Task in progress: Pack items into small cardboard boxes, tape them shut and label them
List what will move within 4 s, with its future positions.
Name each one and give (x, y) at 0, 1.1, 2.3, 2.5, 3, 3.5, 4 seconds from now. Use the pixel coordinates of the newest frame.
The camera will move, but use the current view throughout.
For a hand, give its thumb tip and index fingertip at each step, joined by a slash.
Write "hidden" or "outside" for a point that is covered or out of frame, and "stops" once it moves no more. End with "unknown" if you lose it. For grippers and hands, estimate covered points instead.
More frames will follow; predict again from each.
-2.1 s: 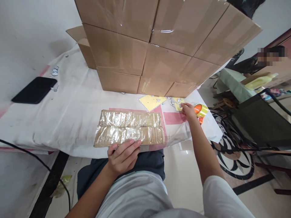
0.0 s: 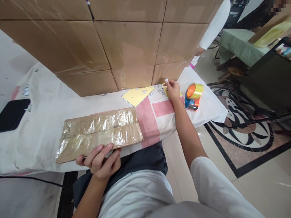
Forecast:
tape-covered small cardboard box: (100, 135) (100, 135) (102, 128) (105, 129) stops
small white and blue label: (166, 81) (168, 85) (145, 105) (150, 120) (143, 126) stops
left hand: (116, 149)/(120, 153) (117, 150)/(121, 153) (110, 149)/(108, 152) (112, 150)/(114, 150) (115, 149)/(114, 151) (111, 148)/(110, 151) (114, 148)/(113, 150)
right hand: (165, 80)/(165, 84) (165, 83)/(167, 86) (143, 103)/(147, 108) (150, 116)/(151, 120) (145, 128)/(143, 129) (143, 128)/(141, 126) (143, 128)/(142, 122)

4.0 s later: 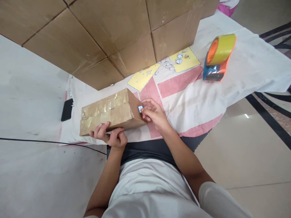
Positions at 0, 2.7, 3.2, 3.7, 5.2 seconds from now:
tape-covered small cardboard box: (111, 112) hidden (111, 112) hidden (100, 124)
right hand: (141, 110)/(141, 104) (147, 111)/(143, 104) (148, 109)/(144, 105) (146, 110)/(141, 109) (136, 136)/(130, 129)

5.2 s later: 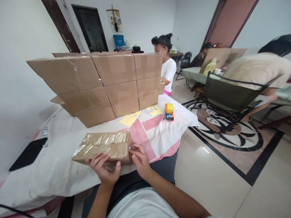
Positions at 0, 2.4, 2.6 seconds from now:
tape-covered small cardboard box: (104, 148) (193, 116) (193, 114)
left hand: (118, 160)/(110, 158) (197, 131)/(203, 118) (190, 120)/(197, 110)
right hand: (132, 156)/(127, 151) (198, 130)/(212, 124) (191, 121)/(213, 115)

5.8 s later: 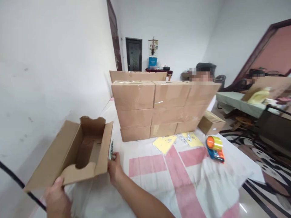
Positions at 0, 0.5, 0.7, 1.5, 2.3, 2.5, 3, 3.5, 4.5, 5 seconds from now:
small cardboard box with notched flaps: (82, 154) (129, 158) (148, 159) (157, 159) (159, 161) (160, 162) (162, 164) (162, 162) (159, 167) (160, 167)
green and white packet: (111, 150) (177, 176) (219, 179) (160, 159) (152, 167) (151, 167) (154, 167) (162, 165) hidden hidden
right hand: (104, 159)/(111, 155) (169, 188)/(167, 164) (210, 179)/(203, 163) (169, 163)/(158, 155) (160, 169)/(152, 164) (161, 169)/(152, 162) (162, 169)/(155, 163) (162, 151)/(159, 150) (186, 169)/(180, 156) (179, 164)/(179, 151)

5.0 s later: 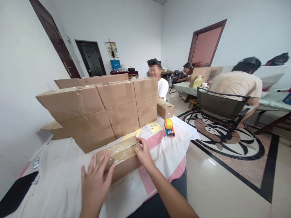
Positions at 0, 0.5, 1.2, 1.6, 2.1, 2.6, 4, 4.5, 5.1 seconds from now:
orange and blue dispenser with yellow tape: (169, 127) (168, 127) (160, 147) (161, 173) (162, 161) (165, 160) hidden hidden (166, 169)
strip of clear tape: hidden hidden hidden hidden hidden (159, 181) (159, 189) (159, 191) (159, 192)
left hand: (113, 165)/(111, 154) (119, 165)/(119, 153) (138, 167)/(138, 161) (163, 173)/(163, 163) (163, 174)/(160, 179) (163, 179)/(162, 185) (163, 189)/(163, 193) (165, 190)/(162, 195) (167, 192)/(163, 196)
right hand: (136, 149)/(135, 139) (170, 125)/(176, 122) (163, 148)/(162, 142) (162, 171)/(159, 169) (170, 160)/(163, 165) (179, 150)/(172, 150) unknown

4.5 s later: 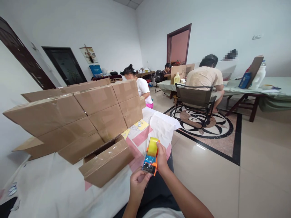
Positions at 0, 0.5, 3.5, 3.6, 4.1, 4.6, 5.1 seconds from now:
small cardboard box with notched flaps: (107, 162) (107, 162) (107, 162) (107, 162) (107, 162) (107, 162) (111, 156)
orange and blue dispenser with yellow tape: hidden (152, 156) (147, 131) (147, 131) (147, 131) (147, 131) hidden
strip of clear tape: (146, 174) (146, 174) (133, 185) (129, 187) (123, 174) (116, 166) (109, 147)
left hand: (150, 172)/(149, 177) (151, 172)/(150, 177) (135, 174)/(138, 182) (128, 175)/(135, 181) (120, 170)/(126, 165) (116, 172)/(115, 161) (98, 153)/(97, 139)

